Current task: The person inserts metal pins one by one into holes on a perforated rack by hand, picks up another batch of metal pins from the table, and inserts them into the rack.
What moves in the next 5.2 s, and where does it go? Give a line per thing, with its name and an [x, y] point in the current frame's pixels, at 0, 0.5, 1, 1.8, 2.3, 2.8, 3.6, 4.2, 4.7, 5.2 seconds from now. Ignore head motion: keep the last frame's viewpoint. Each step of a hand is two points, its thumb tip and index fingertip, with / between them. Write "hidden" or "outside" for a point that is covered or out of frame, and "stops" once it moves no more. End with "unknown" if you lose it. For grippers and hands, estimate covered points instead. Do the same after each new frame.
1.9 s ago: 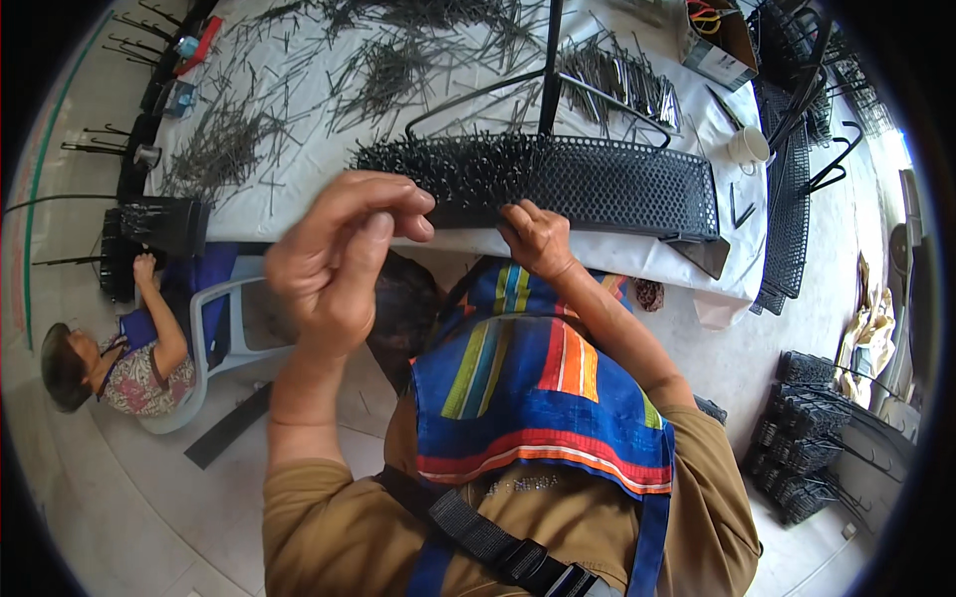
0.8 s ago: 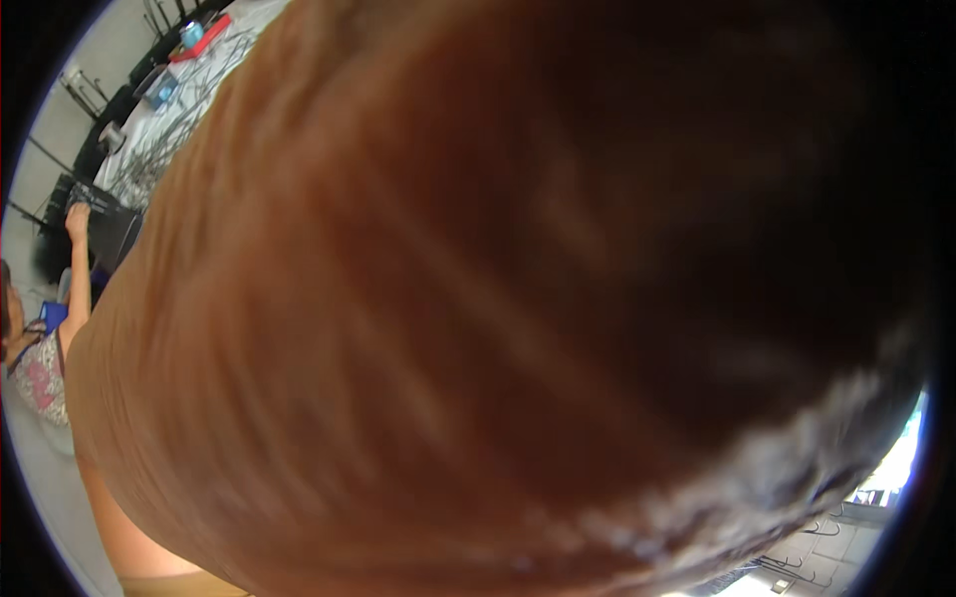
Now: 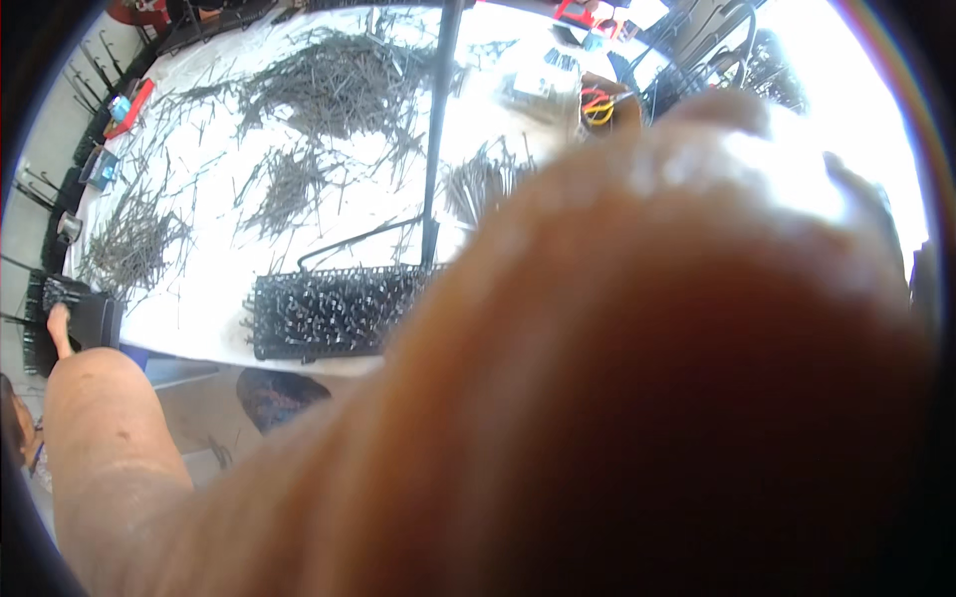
black perforated rack with hook: [418, 309] [418, 309] [418, 309] [418, 313] [399, 313] [396, 326] stops
bundle of metal pins: hidden hidden hidden hidden hidden hidden [480, 179] [454, 181] [454, 201] [535, 223]
left hand: [578, 268]/[616, 223] [599, 203]/[658, 164] [472, 317]/[516, 281] [222, 341]/[240, 340] [313, 334]/[304, 305] [462, 186]/[445, 177] [480, 190]/[462, 182] [455, 185]/[445, 186] [450, 177]/[447, 175] [532, 174]/[530, 178]
right hand: [390, 397]/[381, 376] [424, 325]/[420, 296] [494, 335]/[515, 301] [567, 299]/[583, 301] [536, 316]/[559, 317] [569, 324]/[588, 312] [572, 331]/[582, 314] [570, 332]/[581, 316] [575, 332]/[583, 317] [593, 244]/[585, 236]

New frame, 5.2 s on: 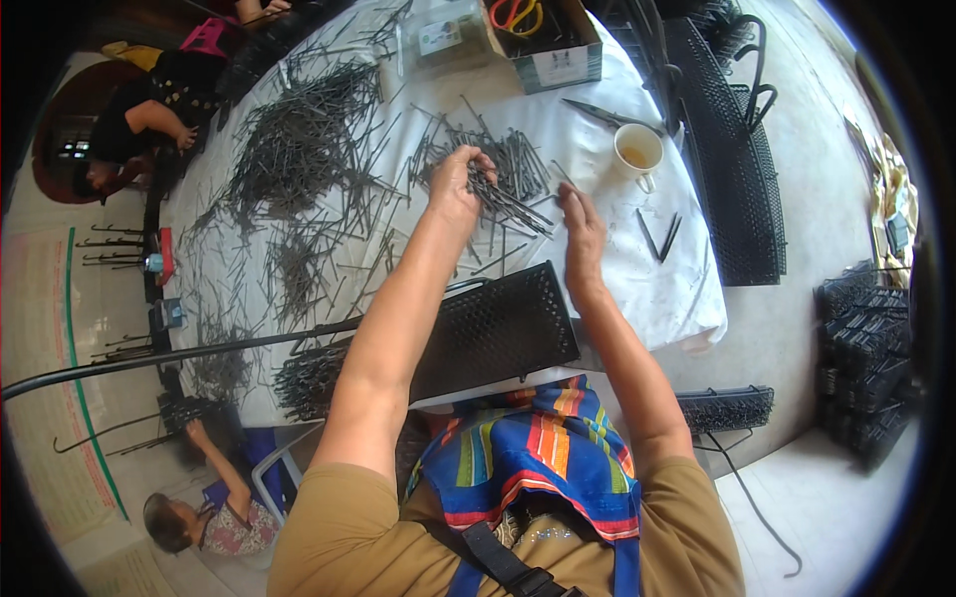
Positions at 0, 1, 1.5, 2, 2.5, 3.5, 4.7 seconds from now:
bundle of metal pins: [505, 199] [629, 240] [643, 275] [648, 270] [516, 330] [424, 402] [411, 391]
left hand: [471, 148]/[472, 154] [644, 261]/[637, 253] [647, 270]/[632, 260] [654, 285]/[640, 272] [541, 341]/[545, 328] [444, 409]/[445, 401] [429, 399]/[428, 389]
right hand: [566, 203]/[561, 191] [675, 238]/[645, 227] [679, 259]/[643, 245] [699, 267]/[669, 240] [604, 324]/[579, 301] [446, 378]/[445, 366] [400, 329]/[396, 328]

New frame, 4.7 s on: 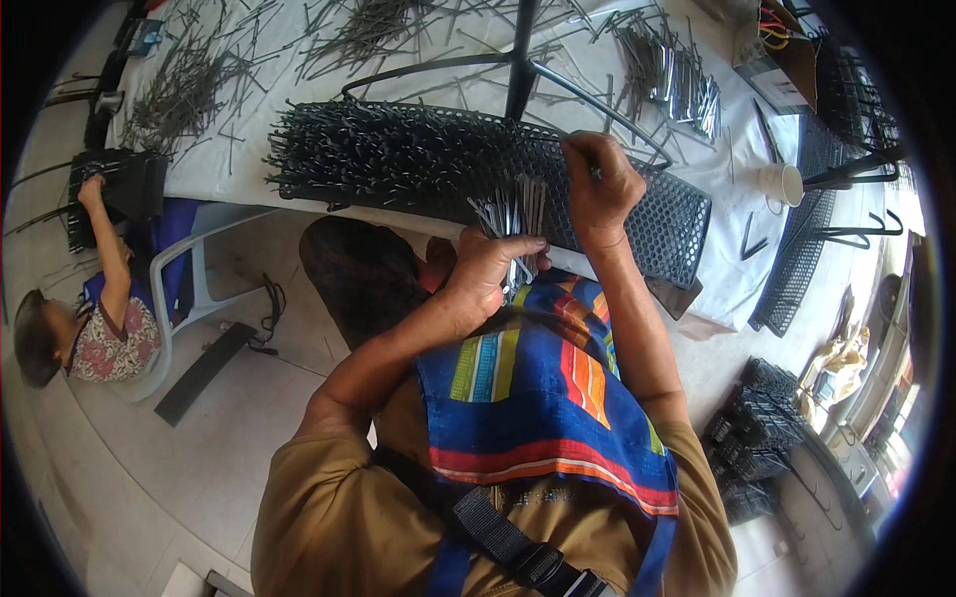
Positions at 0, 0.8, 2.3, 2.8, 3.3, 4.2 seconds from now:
single metal pin: hidden hidden [590, 156] [558, 134] hidden hidden
left hand: [540, 243]/[540, 231] [540, 234]/[540, 219] [546, 230]/[548, 221] stops
right hand: [571, 145]/[575, 142] [555, 168]/[554, 159] [611, 152]/[621, 148] [573, 136]/[572, 129] [564, 147]/[561, 136] [598, 139]/[599, 135]

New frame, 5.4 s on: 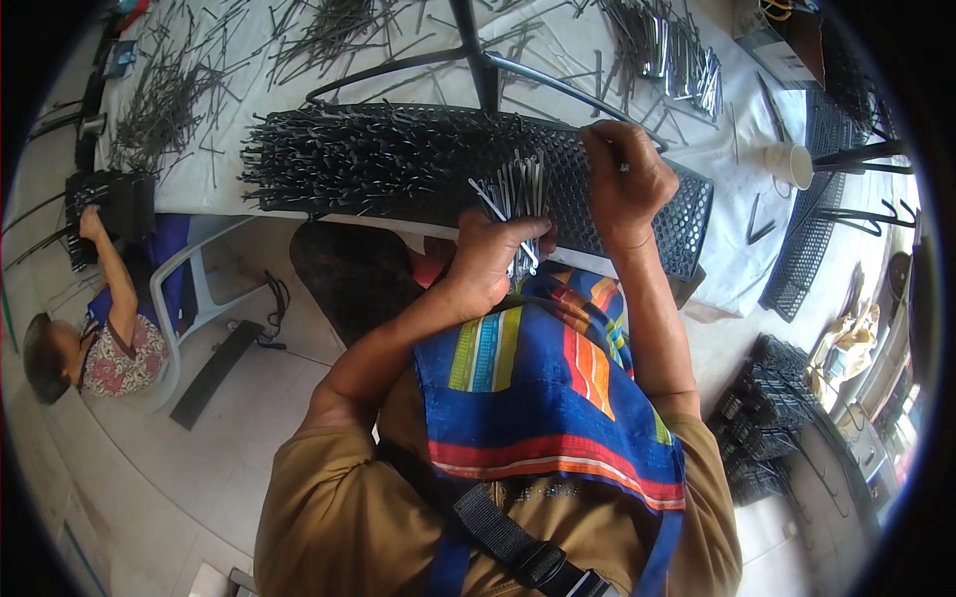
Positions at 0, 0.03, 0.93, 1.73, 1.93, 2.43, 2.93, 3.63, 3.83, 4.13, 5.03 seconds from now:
single metal pin: hidden hidden [555, 197] [561, 131] hidden hidden hidden hidden hidden hidden hidden
single metal pin: hidden hidden hidden hidden hidden [611, 151] [575, 135] hidden hidden hidden hidden
single metal pin: hidden hidden hidden hidden hidden hidden hidden [584, 216] [617, 163] [605, 155] hidden
right hand: [593, 136]/[600, 137] [594, 136]/[601, 137] [564, 175]/[566, 168] [577, 142]/[575, 133] [579, 162]/[580, 147] [639, 150]/[642, 152] [589, 149]/[588, 137] [618, 180]/[626, 166] [646, 162]/[656, 159] [622, 156]/[625, 152] [592, 141]/[588, 132]

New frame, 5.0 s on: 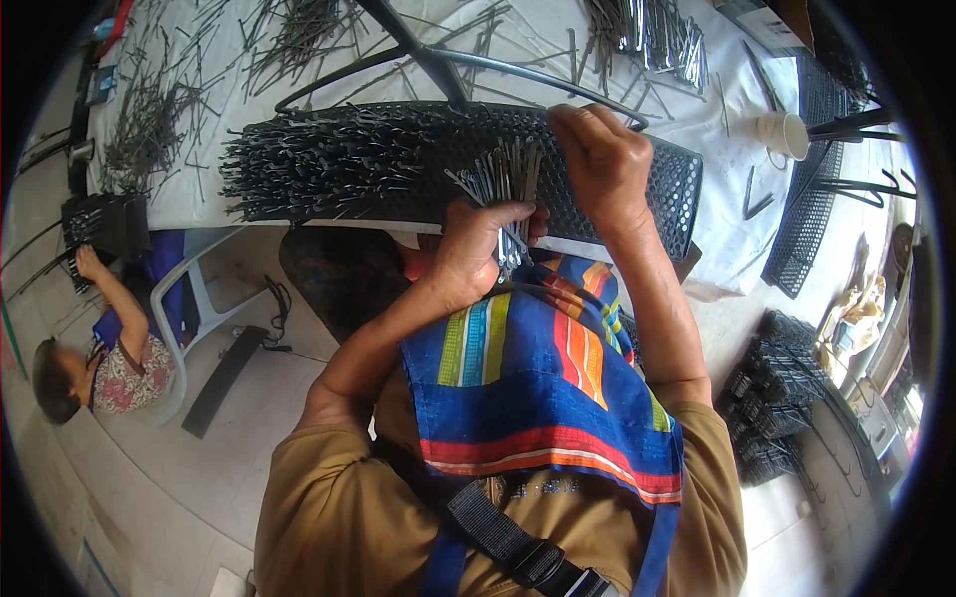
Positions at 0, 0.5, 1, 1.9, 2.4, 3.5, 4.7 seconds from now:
bundle of metal pins: [505, 193] [514, 196] [504, 196] [516, 194] [517, 196] [530, 199] [535, 200]
single metal pin: hidden [547, 184] [577, 192] [574, 134] hidden hidden hidden
left hand: [532, 210]/[534, 199] [540, 217]/[546, 199] [530, 217]/[533, 203] [541, 213]/[545, 204] [543, 217]/[544, 203] [555, 218]/[557, 211] [559, 223]/[561, 208]
right hand: [564, 124]/[559, 114] [554, 173]/[557, 154] [617, 166]/[625, 165] [593, 143]/[586, 137] [591, 143]/[583, 123] [636, 141]/[646, 149] [623, 137]/[633, 144]

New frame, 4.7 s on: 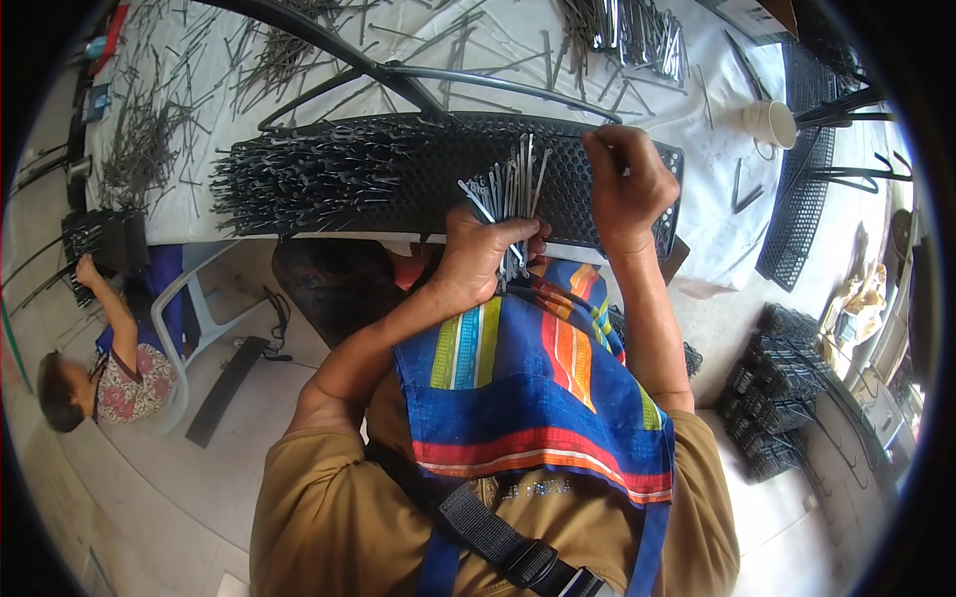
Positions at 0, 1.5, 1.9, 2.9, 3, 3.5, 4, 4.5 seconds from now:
bundle of metal pins: [509, 204] [506, 203] [507, 206] [514, 214] [512, 215] [503, 227] [480, 229] [453, 220]
single metal pin: hidden hidden [539, 170] [602, 134] [597, 134] hidden hidden hidden
left hand: [534, 226]/[537, 211] [532, 224]/[537, 213] [536, 226]/[542, 214] [539, 237]/[543, 225] [538, 239]/[543, 226] [532, 250]/[538, 241] [513, 243]/[519, 228] [485, 229]/[492, 219]
right hand: [594, 135]/[603, 142] [595, 136]/[604, 142] [563, 175]/[568, 167] [611, 135]/[617, 136] [606, 134]/[610, 134] [580, 160]/[586, 143] [517, 206]/[519, 199] [523, 175]/[529, 163]

